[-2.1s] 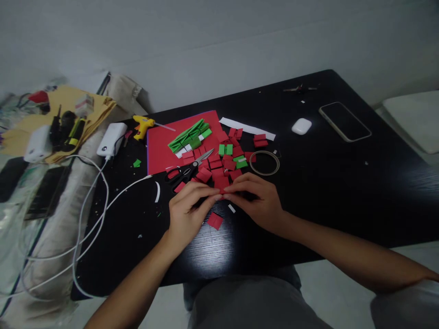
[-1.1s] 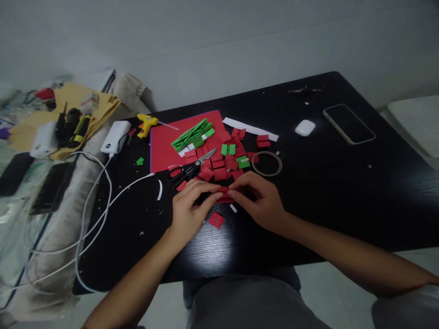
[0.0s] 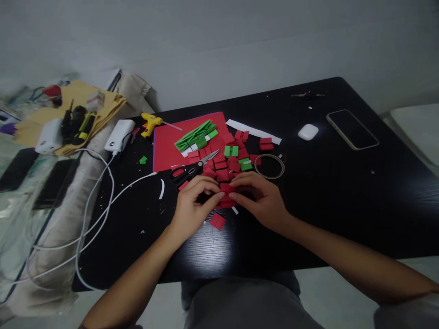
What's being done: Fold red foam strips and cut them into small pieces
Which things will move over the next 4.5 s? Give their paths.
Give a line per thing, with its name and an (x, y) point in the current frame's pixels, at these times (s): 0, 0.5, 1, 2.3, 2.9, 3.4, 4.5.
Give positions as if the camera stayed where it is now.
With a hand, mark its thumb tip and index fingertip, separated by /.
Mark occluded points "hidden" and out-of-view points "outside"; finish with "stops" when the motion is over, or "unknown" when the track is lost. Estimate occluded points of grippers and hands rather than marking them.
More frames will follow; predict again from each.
red foam strip: (226, 195) (225, 195) (226, 196) (231, 184) (228, 201) (223, 207) (232, 221)
left hand: (223, 193)/(221, 193) (221, 193)/(217, 188) (219, 195)/(225, 191) (229, 201)/(227, 193) (217, 193)/(222, 193) (217, 196)/(225, 191) (223, 206)/(225, 210)
right hand: (230, 195)/(231, 186) (229, 194)/(228, 188) (230, 192)/(229, 190) (230, 193)/(237, 184) (229, 201)/(229, 190) (228, 196)/(227, 196) (231, 207)/(229, 209)

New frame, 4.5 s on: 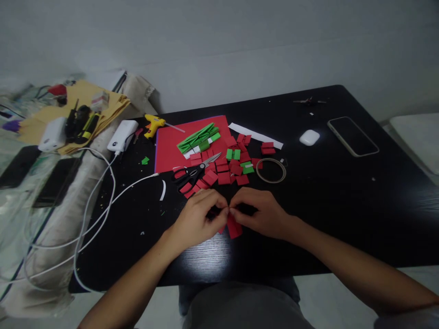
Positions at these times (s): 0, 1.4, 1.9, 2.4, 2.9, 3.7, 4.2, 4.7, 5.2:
red foam strip: (233, 224) (231, 219) (229, 203) (227, 210) (226, 212) (226, 215) (216, 211) (223, 216) (229, 195)
left hand: (224, 208)/(226, 213) (218, 202)/(221, 205) (216, 205)/(217, 209) (222, 205)/(223, 209) (226, 208)/(225, 212) (224, 209)/(226, 212) (215, 200)/(216, 206) (222, 202)/(222, 205) (221, 197)/(225, 189)
right hand: (232, 210)/(230, 212) (234, 207)/(230, 210) (234, 207)/(232, 209) (231, 204)/(228, 203) (233, 208)/(231, 210) (231, 210)/(230, 210) (235, 204)/(236, 206) (233, 210)/(227, 205) (232, 199)/(233, 194)

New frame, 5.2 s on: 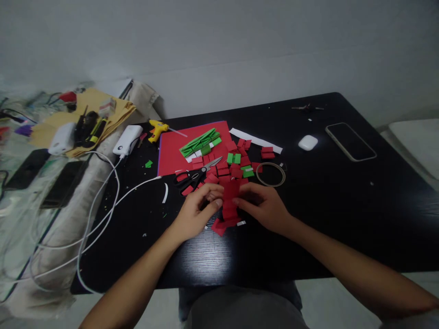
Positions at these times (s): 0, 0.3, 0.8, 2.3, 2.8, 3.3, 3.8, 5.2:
red foam strip: (230, 198) (229, 195) (230, 195) (227, 211) (229, 207) (229, 208) (229, 213) (216, 206)
left hand: (222, 199)/(226, 192) (222, 200)/(219, 198) (227, 204)/(229, 196) (226, 202)/(224, 198) (227, 202)/(226, 197) (228, 203)/(230, 199) (227, 203)/(227, 206) (217, 191)/(215, 198)

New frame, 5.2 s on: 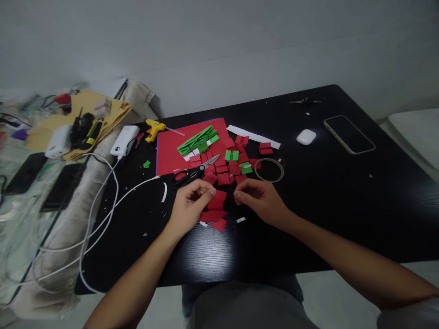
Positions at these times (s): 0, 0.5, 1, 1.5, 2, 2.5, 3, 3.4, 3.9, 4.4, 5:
red foam strip: (215, 204) (215, 204) (219, 209) (222, 199) (226, 194) (226, 192) (228, 193) (229, 208) (231, 207) (227, 209) (230, 206)
left hand: (215, 189)/(214, 196) (215, 189)/(214, 194) (219, 194)/(218, 198) (217, 190)/(218, 188) (221, 192)/(221, 184) (224, 193)/(217, 191) (225, 197)/(221, 194) (220, 195)/(224, 202) (216, 194)/(219, 192) (224, 198)/(225, 192) (219, 194)/(223, 187)
right hand: (233, 194)/(235, 198) (233, 199)/(236, 201) (232, 201)/(234, 202) (229, 202)/(229, 198) (231, 196)/(234, 190) (231, 197)/(231, 189) (231, 197)/(230, 191) (234, 195)/(230, 193) (232, 198)/(230, 194) (235, 200)/(230, 192) (232, 195)/(229, 190)

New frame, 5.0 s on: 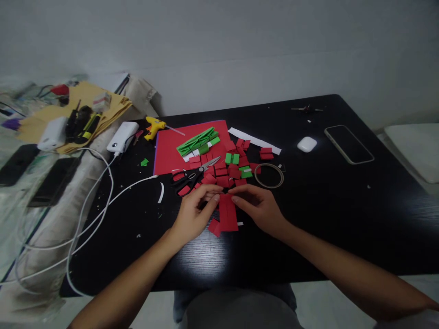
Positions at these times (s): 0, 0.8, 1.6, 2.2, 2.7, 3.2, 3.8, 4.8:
red foam strip: (228, 210) (228, 210) (227, 200) (227, 202) (226, 204) (230, 203) (227, 197) (227, 213)
left hand: (217, 197)/(222, 191) (220, 202)/(226, 201) (225, 202)/(222, 200) (224, 204)/(223, 201) (219, 201)/(221, 203) (226, 204)/(220, 198) (222, 200)/(220, 193) (223, 201)/(226, 199)
right hand: (231, 199)/(228, 194) (232, 201)/(227, 197) (227, 206)/(230, 199) (230, 204)/(229, 200) (231, 207)/(229, 198) (242, 198)/(238, 202) (241, 191)/(238, 187) (231, 202)/(227, 201)

